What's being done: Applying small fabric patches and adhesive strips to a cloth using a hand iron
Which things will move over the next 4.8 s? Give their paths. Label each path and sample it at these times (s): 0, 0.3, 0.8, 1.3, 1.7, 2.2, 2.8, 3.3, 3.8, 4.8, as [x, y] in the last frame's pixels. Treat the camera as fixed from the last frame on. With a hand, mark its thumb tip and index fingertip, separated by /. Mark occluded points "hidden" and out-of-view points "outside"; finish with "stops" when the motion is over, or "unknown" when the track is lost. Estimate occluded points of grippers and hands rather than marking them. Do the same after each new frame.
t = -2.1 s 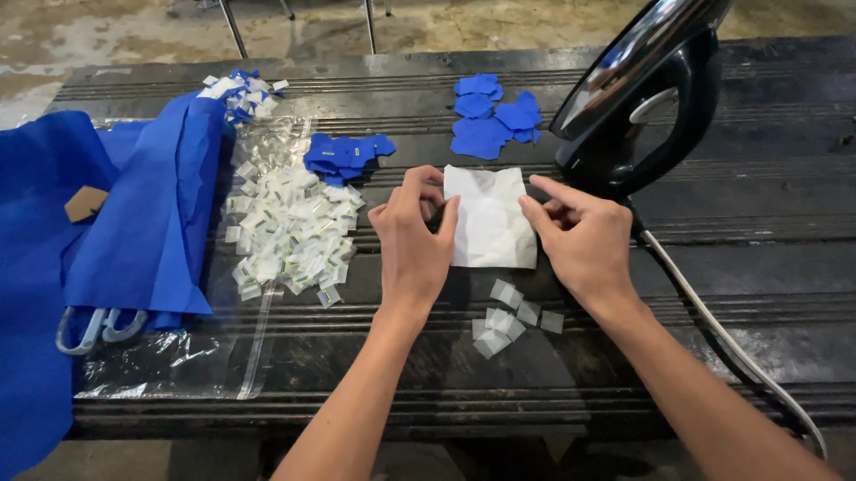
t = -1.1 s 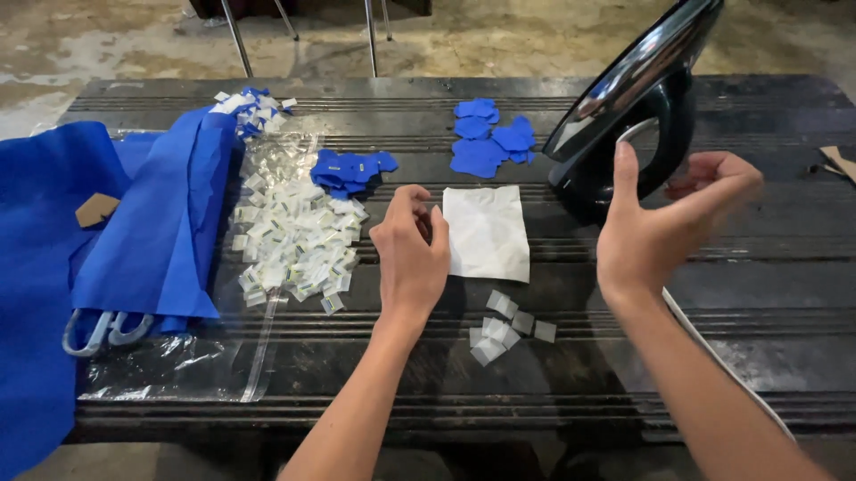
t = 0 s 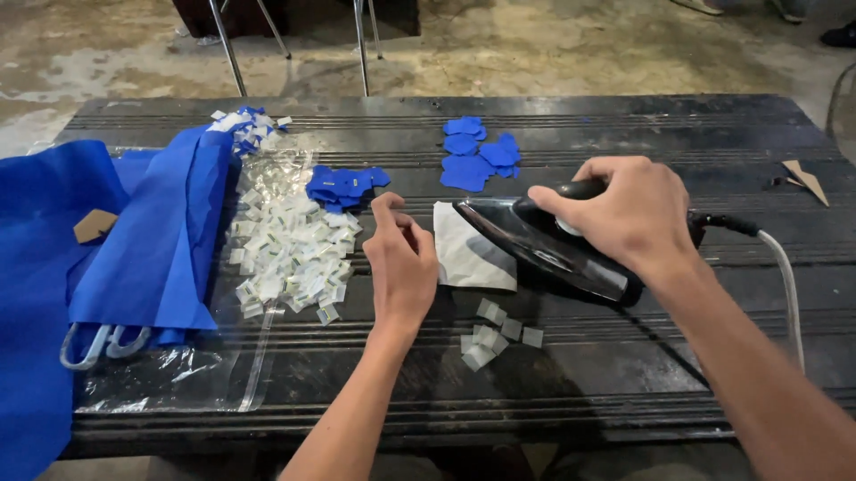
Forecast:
black clothes iron: [572, 243] [578, 246] [582, 250] [581, 247] [576, 247] [578, 248] [589, 209] [589, 139] [597, 142] [595, 141]
left hand: [409, 228]/[404, 205] [416, 227]/[406, 206] [439, 231]/[417, 210] [444, 236]/[421, 212] [438, 237]/[416, 208] [443, 235]/[422, 212] [444, 235]/[423, 215] [442, 236]/[424, 218] [440, 236]/[422, 214] [481, 287]/[483, 245]
right hand: [536, 198]/[575, 210] [542, 199]/[583, 209] [539, 214]/[588, 221] [538, 214]/[580, 214] [536, 216]/[580, 216] [534, 210]/[581, 219] [569, 152]/[603, 180] [648, 117]/[636, 131] [657, 135]/[646, 148] [526, 232]/[519, 240]

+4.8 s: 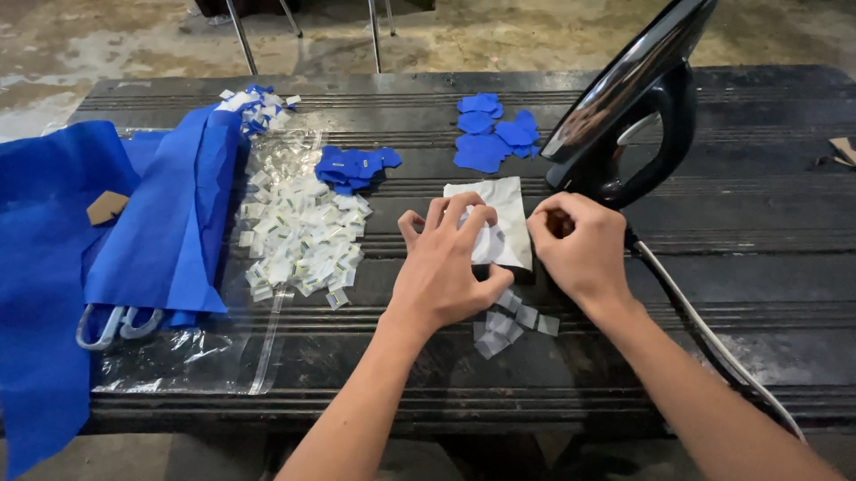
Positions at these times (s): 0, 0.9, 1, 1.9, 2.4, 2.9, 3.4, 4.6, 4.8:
white paper sheet: [490, 223] [481, 193] [480, 191] [425, 205] stops
left hand: [494, 271]/[496, 227] [479, 209]/[485, 210] [479, 208]/[484, 208] [451, 211]/[443, 221] [439, 224]/[435, 212] [481, 236]/[473, 176] [486, 236]/[470, 173] stops
right hand: [543, 213]/[535, 221] [512, 223]/[504, 212] [497, 224]/[500, 218] [503, 215]/[506, 206] [499, 221]/[498, 203] stops

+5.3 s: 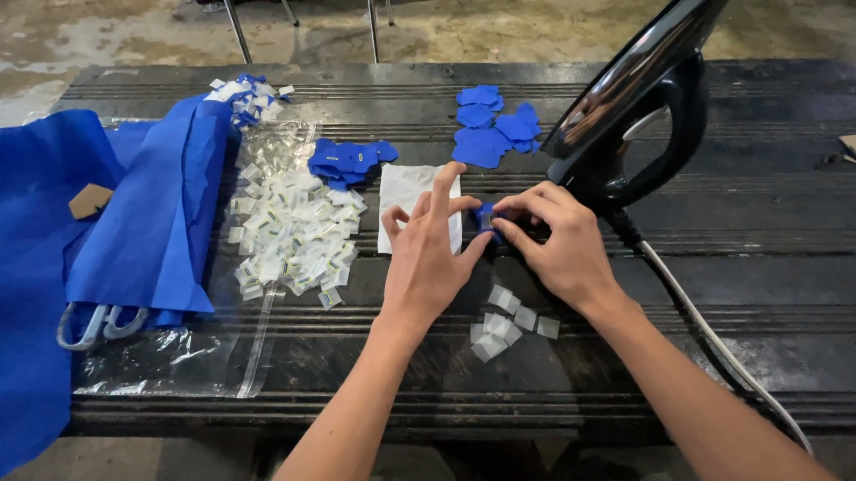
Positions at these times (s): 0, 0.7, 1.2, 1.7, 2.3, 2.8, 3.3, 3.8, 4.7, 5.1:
white paper sheet: [419, 206] [419, 206] [419, 206] [419, 206] [419, 206] [419, 206] [419, 206] [424, 210] [466, 219] [468, 221]
left hand: [485, 238]/[463, 165] [484, 236]/[463, 167] [484, 238]/[465, 170] [483, 240]/[463, 171] [483, 238]/[464, 171] [484, 239]/[463, 169] [484, 240]/[462, 169] [450, 217]/[437, 202] [498, 233]/[488, 198] [475, 224]/[476, 206]
right hand: [498, 220]/[495, 206] [501, 215]/[497, 207] [498, 225]/[497, 217] [498, 219]/[495, 219] [497, 219]/[495, 208] [497, 222]/[494, 208] [497, 222]/[494, 206] [502, 213]/[497, 205] [507, 210]/[507, 203] [514, 213]/[512, 204]

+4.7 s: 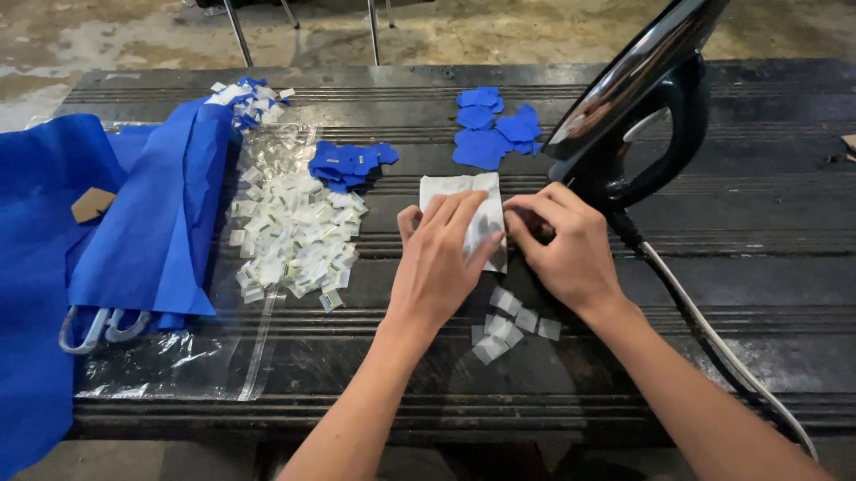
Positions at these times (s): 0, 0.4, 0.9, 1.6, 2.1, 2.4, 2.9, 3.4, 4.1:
black clothes iron: [631, 110] [631, 110] [631, 110] [631, 110] [586, 140] [583, 228] [597, 219] [600, 224] [614, 164]
left hand: [497, 234]/[487, 199] [475, 225]/[475, 207] [478, 226]/[475, 202] [442, 212]/[433, 191] [400, 208]/[411, 187] [402, 201]/[417, 194] [443, 215]/[438, 210] stops
right hand: [506, 211]/[507, 204] [513, 214]/[511, 205] [513, 208]/[511, 201] [655, 120]/[699, 136] [576, 88]/[617, 103] [552, 150]/[600, 156] [558, 164]/[603, 161] [562, 170]/[607, 165] [631, 85]/[638, 131]

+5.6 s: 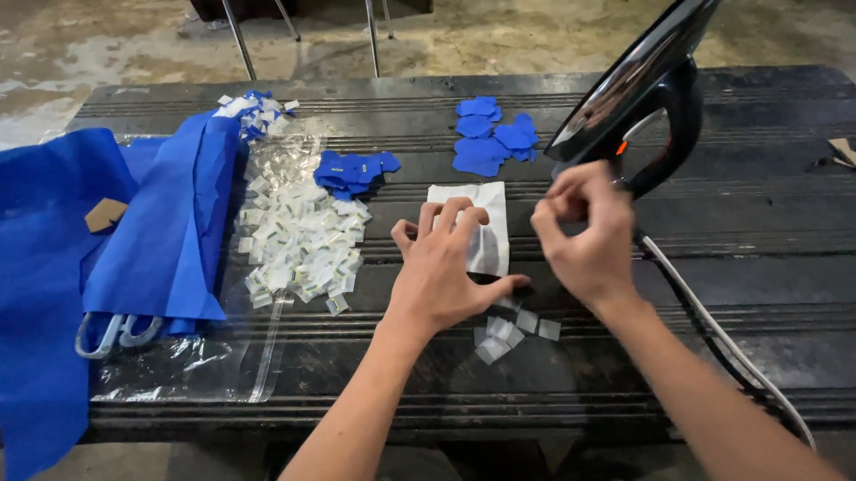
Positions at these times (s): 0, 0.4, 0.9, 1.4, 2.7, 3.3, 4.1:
white paper sheet: [469, 228] [471, 210] [469, 206] [437, 197] [427, 211] stops
small blue fabric patch: hidden [483, 241] [487, 240] [493, 227] stops
left hand: [521, 282]/[482, 229] [496, 241]/[481, 232] [474, 224]/[476, 231] [455, 219]/[460, 208] [492, 242]/[485, 215] stops
right hand: [542, 202]/[552, 197] [527, 221]/[521, 221] [494, 235]/[502, 231] [493, 234]/[507, 230] [500, 233]/[502, 217] [504, 229]/[500, 219] [512, 216]/[513, 211]

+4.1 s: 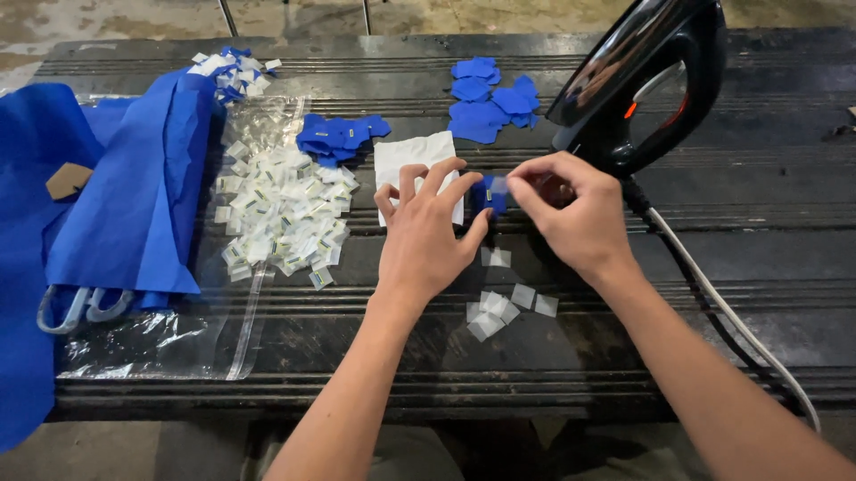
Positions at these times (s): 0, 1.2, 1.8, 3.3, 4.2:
white paper sheet: [417, 176] [417, 176] [417, 176] [468, 179] [468, 192]
translucent label backing square: [500, 186] [505, 269] [511, 273] stops
translucent label backing square: [495, 257] [497, 277] stops
left hand: [485, 217]/[480, 181] [478, 208]/[478, 182] [479, 209]/[476, 183] [493, 200]/[488, 187] [474, 208]/[475, 190]
right hand: [510, 182]/[510, 176] [503, 267]/[499, 259] [501, 208]/[490, 195] [508, 194]/[505, 180] [499, 199]/[502, 178]

